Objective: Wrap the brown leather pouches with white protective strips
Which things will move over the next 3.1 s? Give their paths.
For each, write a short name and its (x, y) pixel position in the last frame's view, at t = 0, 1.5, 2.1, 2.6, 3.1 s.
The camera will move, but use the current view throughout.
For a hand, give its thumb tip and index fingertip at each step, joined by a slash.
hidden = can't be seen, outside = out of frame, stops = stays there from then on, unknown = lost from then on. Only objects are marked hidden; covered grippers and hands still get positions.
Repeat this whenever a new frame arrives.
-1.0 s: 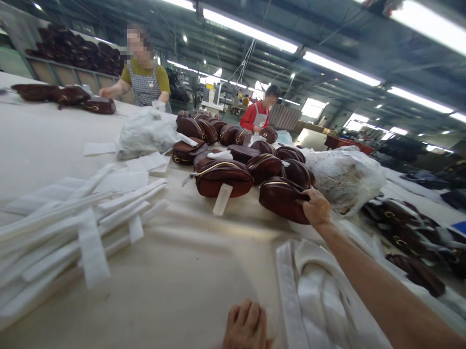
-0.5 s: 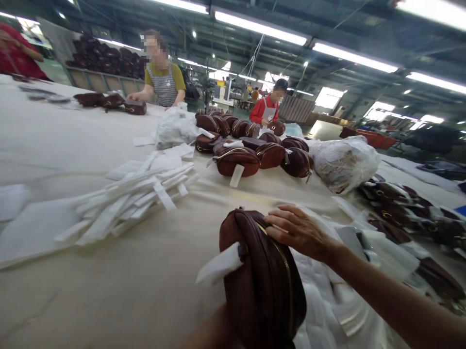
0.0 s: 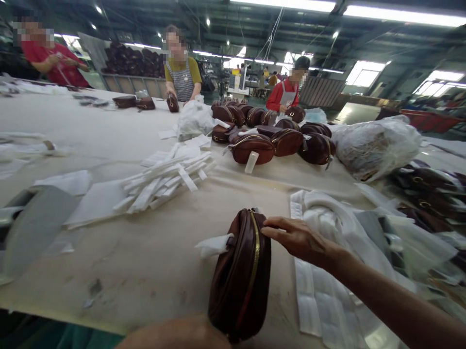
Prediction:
brown leather pouch: (241, 273) (243, 248) (238, 253) (234, 247) (215, 240)
left hand: (229, 348)/(236, 301) (244, 243)/(233, 242) (244, 247)/(241, 231) (243, 243)/(241, 237) (238, 234)/(236, 233)
right hand: (277, 233)/(261, 236) (256, 243)/(257, 228) (250, 243)/(253, 237) (203, 194)/(204, 194) (194, 184)/(201, 185)

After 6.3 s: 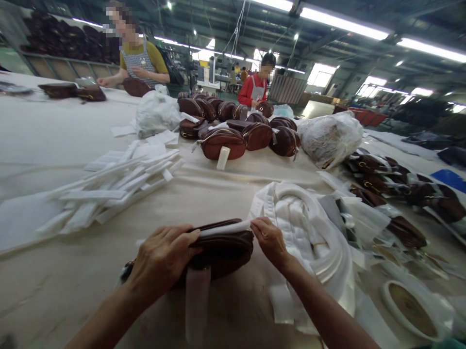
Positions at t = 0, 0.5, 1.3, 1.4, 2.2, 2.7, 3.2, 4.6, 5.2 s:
brown leather pouch: (200, 255) (206, 257) (215, 258) (216, 257) (217, 260) (211, 261) (208, 263) (209, 255) (211, 253)
wide white protective strip: (261, 228) hidden hidden hidden (203, 216) (196, 242) (196, 245) (204, 242) (206, 239)
left hand: (196, 244)/(199, 236) (213, 223)/(205, 221) (211, 230)/(207, 228) (210, 230)/(207, 228) (214, 231)/(207, 228) (209, 231)/(209, 228) (208, 223)/(205, 226) (200, 289)/(210, 259) (200, 288)/(211, 267)
right hand: (253, 225)/(249, 227) (223, 299)/(215, 291) (197, 207)/(209, 212) (195, 210)/(205, 213) (200, 204)/(204, 206) (207, 244)/(204, 248) (215, 258)/(205, 260) (241, 277)/(208, 262) (233, 273)/(210, 269)

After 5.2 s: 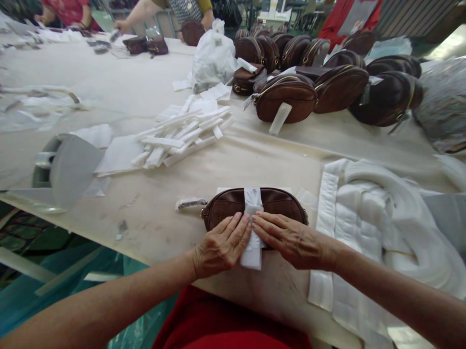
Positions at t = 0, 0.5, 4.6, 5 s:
brown leather pouch: (253, 215) (254, 215) (262, 220) (259, 221)
wide white protective strip: (253, 202) (253, 203) (262, 208) (260, 206)
left hand: (240, 241)/(252, 227) (238, 242)/(253, 231) (247, 246)/(268, 237) (248, 247)/(264, 237)
right hand: (273, 241)/(251, 229) (273, 241)/(251, 231) (259, 257)/(257, 264) (266, 257)/(265, 262)

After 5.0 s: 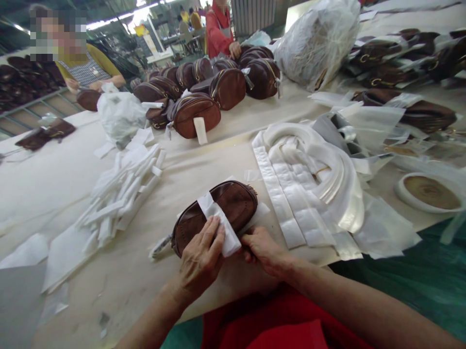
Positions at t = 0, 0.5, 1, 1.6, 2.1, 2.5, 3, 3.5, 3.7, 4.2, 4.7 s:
wide white protective strip: (210, 208) (209, 208) (208, 209) (210, 213) (211, 214) (210, 212) (215, 217) (218, 219) (219, 220) (235, 258) (231, 264)
left hand: (219, 246)/(225, 229) (217, 244)/(226, 231) (216, 246)/(225, 231) (219, 252)/(227, 242) (222, 255)/(228, 245) (229, 240)/(226, 239) (226, 241)/(231, 232) (227, 242)/(230, 232) (226, 243)/(230, 233) stops
right hand: (240, 242)/(238, 247) (245, 252)/(222, 232) (237, 243)/(224, 242) (245, 246)/(228, 244) (233, 239)/(224, 232) (232, 237)/(224, 231) (253, 241)/(242, 237) (267, 256)/(245, 252) (261, 258)/(245, 258) (263, 291)/(247, 290) (256, 307)/(246, 310)

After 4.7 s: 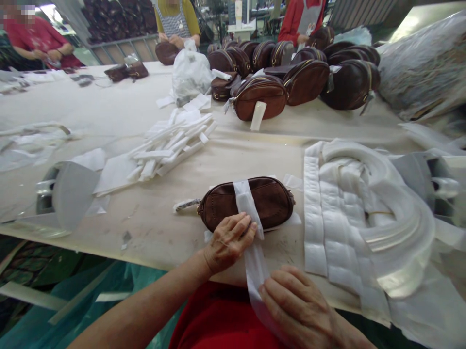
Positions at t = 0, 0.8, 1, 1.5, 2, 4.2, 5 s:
wide white protective strip: (253, 254) (251, 225) (248, 213) (245, 206) (246, 204) (251, 202) (248, 205)
left hand: (250, 235)/(257, 228) (243, 237)/(252, 228) (242, 244)/(251, 230) (243, 241)/(248, 234) (251, 212)/(249, 199) (247, 212)/(252, 197) (251, 213)/(248, 201)
right hand: (277, 308)/(258, 302) (275, 215)/(260, 220) (257, 189)/(247, 197) (240, 188)/(244, 194) (239, 186)/(244, 191) outside (311, 209)/(308, 209)

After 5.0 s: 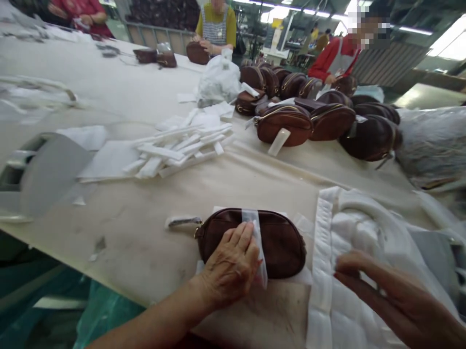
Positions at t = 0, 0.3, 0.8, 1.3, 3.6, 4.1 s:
brown leather pouch: (283, 126) (283, 126) (283, 126) (283, 126) (283, 121) (297, 127)
right hand: (342, 285)/(335, 281) (255, 214)/(260, 221) (248, 214)/(250, 208) (250, 211)/(248, 210) (288, 119)/(284, 109) (318, 119)/(310, 125)

